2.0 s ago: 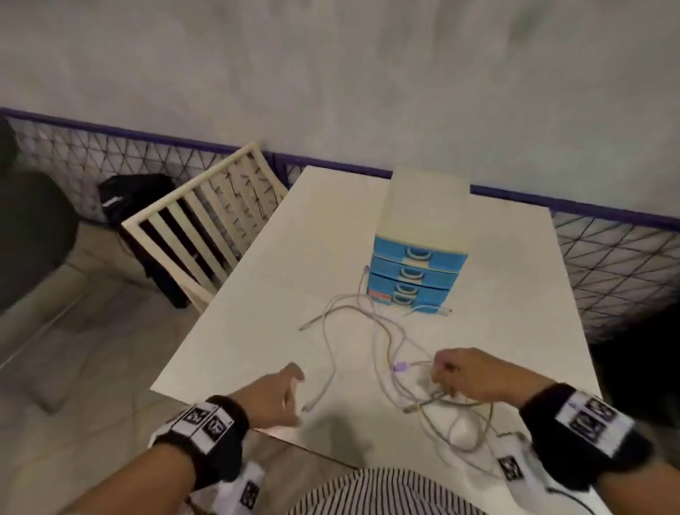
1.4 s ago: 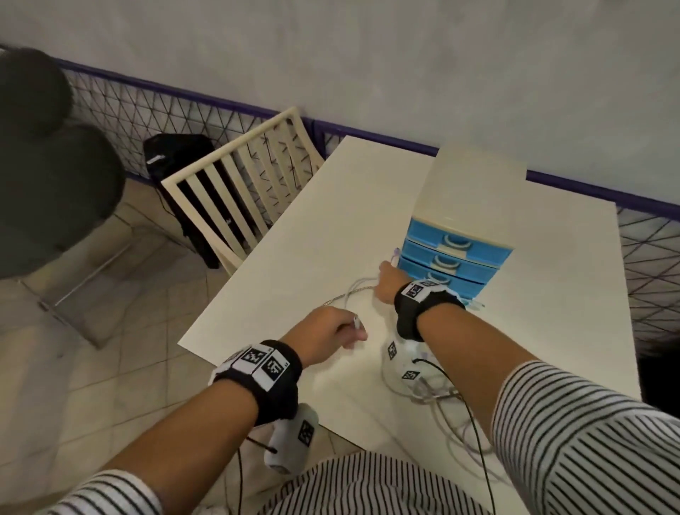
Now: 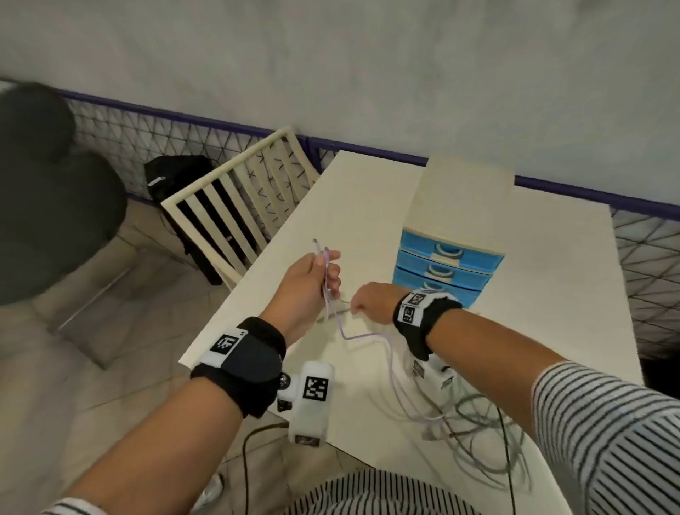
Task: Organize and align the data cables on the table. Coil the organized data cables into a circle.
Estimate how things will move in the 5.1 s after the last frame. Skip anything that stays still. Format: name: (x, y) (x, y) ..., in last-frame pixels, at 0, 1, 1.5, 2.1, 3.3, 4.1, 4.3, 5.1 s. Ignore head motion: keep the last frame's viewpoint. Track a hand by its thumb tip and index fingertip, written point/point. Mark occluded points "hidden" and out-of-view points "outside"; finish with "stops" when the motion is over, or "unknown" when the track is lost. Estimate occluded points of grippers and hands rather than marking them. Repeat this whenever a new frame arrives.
bunch of data cables: (409, 393) (414, 368) (424, 354) (429, 337) (438, 302) (494, 253) (481, 256) (461, 263)
left hand: (325, 252)/(342, 256) (377, 249)/(389, 255) (456, 253)/(467, 270) (448, 257)/(473, 248) (448, 284)/(437, 300) (339, 301)/(340, 310) (319, 299)/(318, 308) (383, 269)/(426, 246)
right hand: (363, 306)/(351, 312) (409, 273)/(398, 277) (443, 273)/(438, 285) (451, 251)/(437, 266) (466, 251)/(457, 268) (647, 166)/(626, 205) (656, 164)/(631, 205) (523, 230)/(530, 238)

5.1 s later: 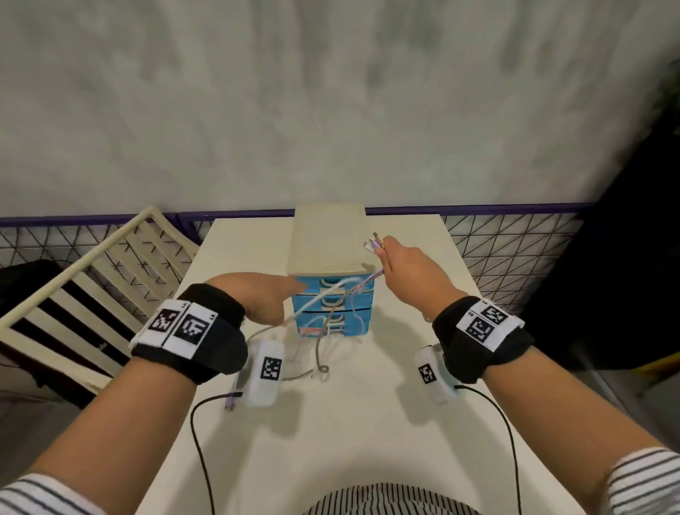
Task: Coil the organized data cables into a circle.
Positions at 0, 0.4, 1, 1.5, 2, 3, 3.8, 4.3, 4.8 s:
bunch of data cables: (342, 289) (333, 313) (379, 280) (383, 294) (373, 321) (378, 316) (392, 291) (370, 309) (382, 280)
left hand: (276, 316)/(309, 284) (362, 254)/(360, 272) (393, 285)/(392, 304) (375, 287)/(382, 287) (360, 289)/(367, 202) (375, 290)/(376, 292) (351, 296)/(346, 310) (360, 300)/(348, 249) (341, 270)/(335, 294)
right hand: (376, 249)/(385, 253) (341, 252)/(343, 258) (388, 205)/(380, 223) (366, 238)/(352, 264) (346, 269)/(333, 296) (355, 245)/(357, 282) (379, 226)/(376, 244) (338, 273)/(322, 296) (362, 244)/(364, 265)

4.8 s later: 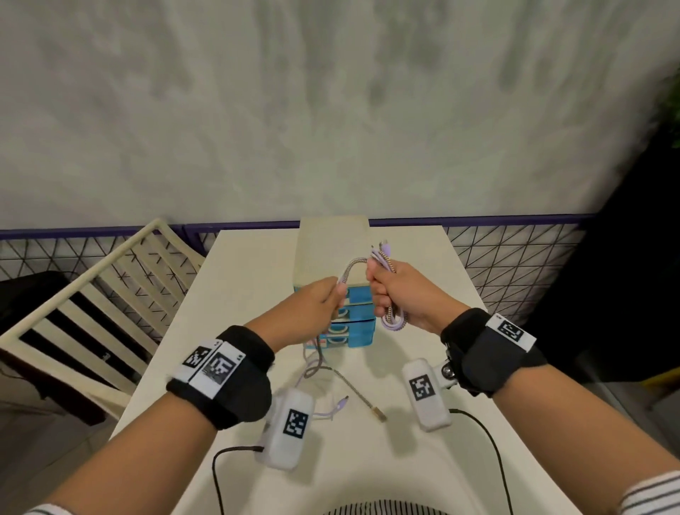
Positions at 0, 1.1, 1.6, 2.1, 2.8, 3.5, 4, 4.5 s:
bunch of data cables: (387, 292) (402, 290) (371, 319) (390, 292) (369, 295) (381, 303) (381, 319) (368, 309)
left hand: (347, 282)/(341, 306) (360, 327)/(350, 350) (357, 319)/(334, 294) (331, 294)/(326, 317) (364, 295)/(369, 287) (348, 312)/(356, 325) (358, 322)/(361, 325) (362, 324)/(330, 235)
right hand: (367, 257)/(370, 277) (396, 227)/(397, 248) (340, 292)/(333, 317) (361, 265)/(366, 280) (342, 259)/(353, 281) (355, 275)/(357, 293) (343, 295)/(335, 304) (336, 294)/(339, 299)

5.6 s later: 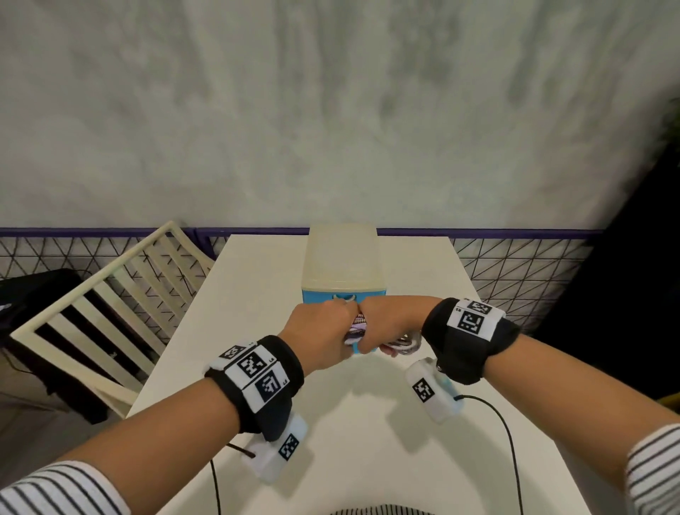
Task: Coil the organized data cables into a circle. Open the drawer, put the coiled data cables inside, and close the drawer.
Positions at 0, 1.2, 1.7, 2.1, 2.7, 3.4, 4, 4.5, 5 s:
bunch of data cables: (361, 330) (355, 318) (352, 312) (365, 280) (345, 312) (331, 299) (337, 296) (349, 309) (347, 304)
blue plastic drawer: (343, 297) (343, 297) (335, 295) (342, 311) (341, 334) stops
left hand: (357, 340)/(358, 318) (309, 331)/(326, 285) (301, 300)/(326, 293) (304, 312)/(324, 305) (297, 316)/(318, 333) (309, 319)/(328, 324) (326, 326)/(348, 321) (325, 325)/(347, 320) (316, 343)/(328, 293)
right hand: (361, 350)/(361, 346) (367, 321)/(357, 322) (359, 321)/(351, 322) (362, 300)/(367, 305) (363, 318)/(366, 316) (328, 306)/(344, 317) (325, 295)/(339, 306) (363, 298)/(365, 308) (350, 344)/(337, 320)

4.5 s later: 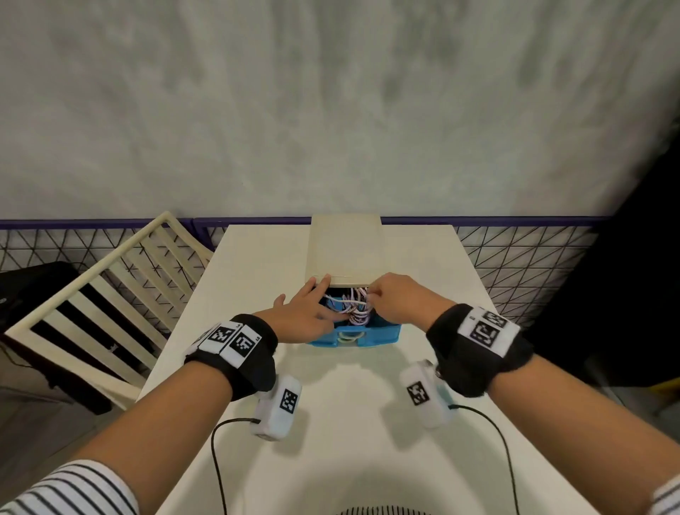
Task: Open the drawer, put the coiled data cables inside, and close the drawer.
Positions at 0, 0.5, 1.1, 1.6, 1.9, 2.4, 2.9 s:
blue plastic drawer: (352, 333) (346, 331) (349, 298) stops
left hand: (330, 323)/(353, 317) (322, 342)/(333, 288) (314, 294)/(330, 279) (322, 294)/(326, 292) (320, 295)/(325, 296) (315, 292)/(326, 283) (320, 293)/(323, 292)
right hand: (369, 294)/(371, 304) (357, 342)/(342, 317) (370, 291)/(369, 274) (370, 299)/(356, 288) (366, 304)/(355, 289) (371, 291)/(365, 274) (362, 301)/(348, 287)

